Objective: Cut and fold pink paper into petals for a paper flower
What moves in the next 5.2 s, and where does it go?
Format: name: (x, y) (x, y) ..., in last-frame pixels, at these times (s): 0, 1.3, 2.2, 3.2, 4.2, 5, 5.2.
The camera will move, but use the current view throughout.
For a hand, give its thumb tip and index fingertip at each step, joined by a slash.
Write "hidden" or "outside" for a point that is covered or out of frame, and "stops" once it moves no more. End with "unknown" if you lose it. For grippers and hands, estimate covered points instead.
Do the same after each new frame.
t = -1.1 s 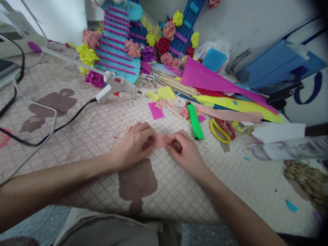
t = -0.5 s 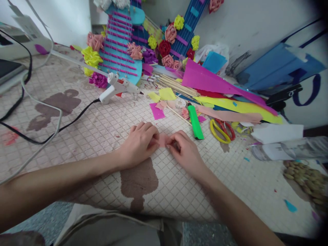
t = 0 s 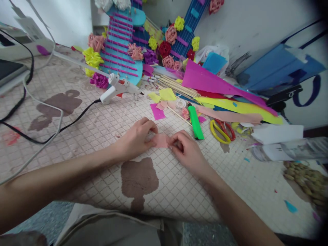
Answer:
small pink paper piece: (162, 141) (164, 141) (165, 134) (167, 142) (161, 136) (162, 141) (162, 140)
left hand: (155, 141)/(157, 135) (157, 138)/(161, 133) (166, 129)/(163, 129) (162, 135)/(160, 129) (154, 134)/(159, 132) (153, 142)/(156, 142) (152, 139)/(156, 140)
right hand: (173, 146)/(171, 145) (173, 142)/(172, 142) (169, 136)/(171, 137) (172, 137)/(170, 131) (170, 143)/(165, 143) (172, 146)/(169, 147) (172, 146)/(170, 147)

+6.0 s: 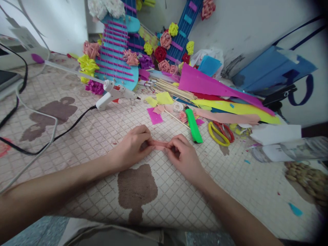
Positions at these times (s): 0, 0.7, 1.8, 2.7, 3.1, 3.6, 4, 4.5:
left hand: (152, 145)/(152, 148) (151, 144)/(150, 148) (151, 144)/(151, 147) (153, 145)/(154, 144) (154, 144)/(157, 138) (153, 144)/(156, 146) stops
right hand: (169, 149)/(168, 152) (168, 149)/(168, 151) (168, 148)/(168, 150) (165, 147)/(166, 146) (169, 147)/(168, 143) (167, 151)/(162, 149) (169, 148)/(163, 149) (170, 147)/(165, 148)

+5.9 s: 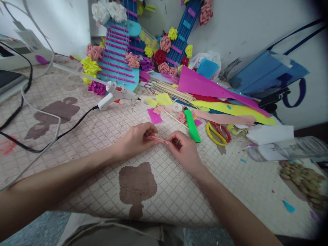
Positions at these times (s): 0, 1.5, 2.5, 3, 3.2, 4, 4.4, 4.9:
small pink paper piece: (159, 140) (161, 137) (163, 135) (162, 135) (161, 130) hidden hidden hidden
long pink paper strip: (223, 119) (223, 119) (223, 119) (223, 119) (223, 119) (223, 119) (223, 119) (208, 117)
green utility knife: (191, 126) (191, 126) (191, 126) (191, 126) (191, 126) (199, 122) (195, 122) (198, 129)
left hand: (158, 141)/(157, 135) (157, 136)/(158, 137) (157, 134)/(155, 137) (158, 134)/(155, 136) (156, 129)/(153, 132) (182, 114)/(180, 115) (182, 114)/(178, 111) (167, 118)/(166, 117)
right hand: (169, 142)/(169, 144) (168, 137)/(166, 141) (171, 134)/(167, 137) (169, 136)/(166, 137) (183, 129)/(180, 130) (193, 125)/(197, 122) (188, 129)/(192, 121) (205, 122)/(201, 119)

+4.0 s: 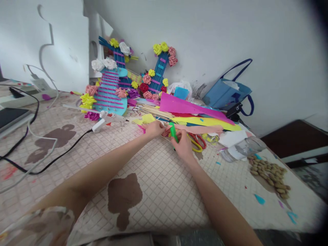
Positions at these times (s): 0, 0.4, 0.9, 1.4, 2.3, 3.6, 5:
long pink paper strip: (199, 129) (199, 129) (186, 130) (156, 139) (155, 145) (148, 148) (150, 143)
green utility knife: (174, 135) (171, 135) (171, 141) stops
left hand: (165, 130)/(164, 131) (164, 130)/(162, 127) (151, 134)/(151, 133) (141, 148)/(143, 137) (133, 153)/(137, 158) (138, 151)/(136, 149) (140, 150)/(135, 154)
right hand: (173, 137)/(177, 135) (171, 141)/(173, 135) (183, 134)/(180, 132) (149, 158)/(142, 150) (152, 162)/(157, 164) (185, 134)/(185, 134) (145, 156)/(148, 152)

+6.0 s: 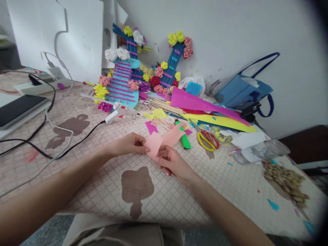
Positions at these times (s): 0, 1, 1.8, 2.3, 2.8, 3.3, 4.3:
left hand: (150, 152)/(145, 154) (149, 151)/(142, 151) (148, 152)/(141, 152) (149, 153)/(141, 152) (146, 151)/(144, 146) (145, 151)/(145, 144) (143, 144)/(142, 141)
right hand: (154, 158)/(158, 154) (165, 149)/(168, 149) (160, 150)/(160, 143) (159, 151)/(161, 143) (160, 151)/(159, 141) (161, 151)/(158, 140) (152, 166)/(147, 159)

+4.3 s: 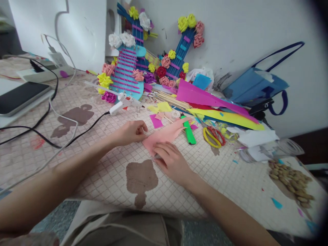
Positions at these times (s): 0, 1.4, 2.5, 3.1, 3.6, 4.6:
long pink paper strip: (163, 136) (163, 137) (161, 144) (156, 151) (154, 155) (151, 156)
short thin wooden stick: (148, 135) hidden hidden (172, 120) (167, 125) (173, 129)
left hand: (147, 138)/(146, 134) (168, 126)/(163, 128) (169, 141)/(169, 143) (166, 132)/(162, 136) (162, 124)/(157, 126) (162, 141)/(160, 140)
right hand: (156, 159)/(151, 152) (171, 127)/(173, 131) (172, 130)/(170, 128) (169, 132)/(168, 131) (164, 136)/(162, 133) (170, 130)/(171, 135)

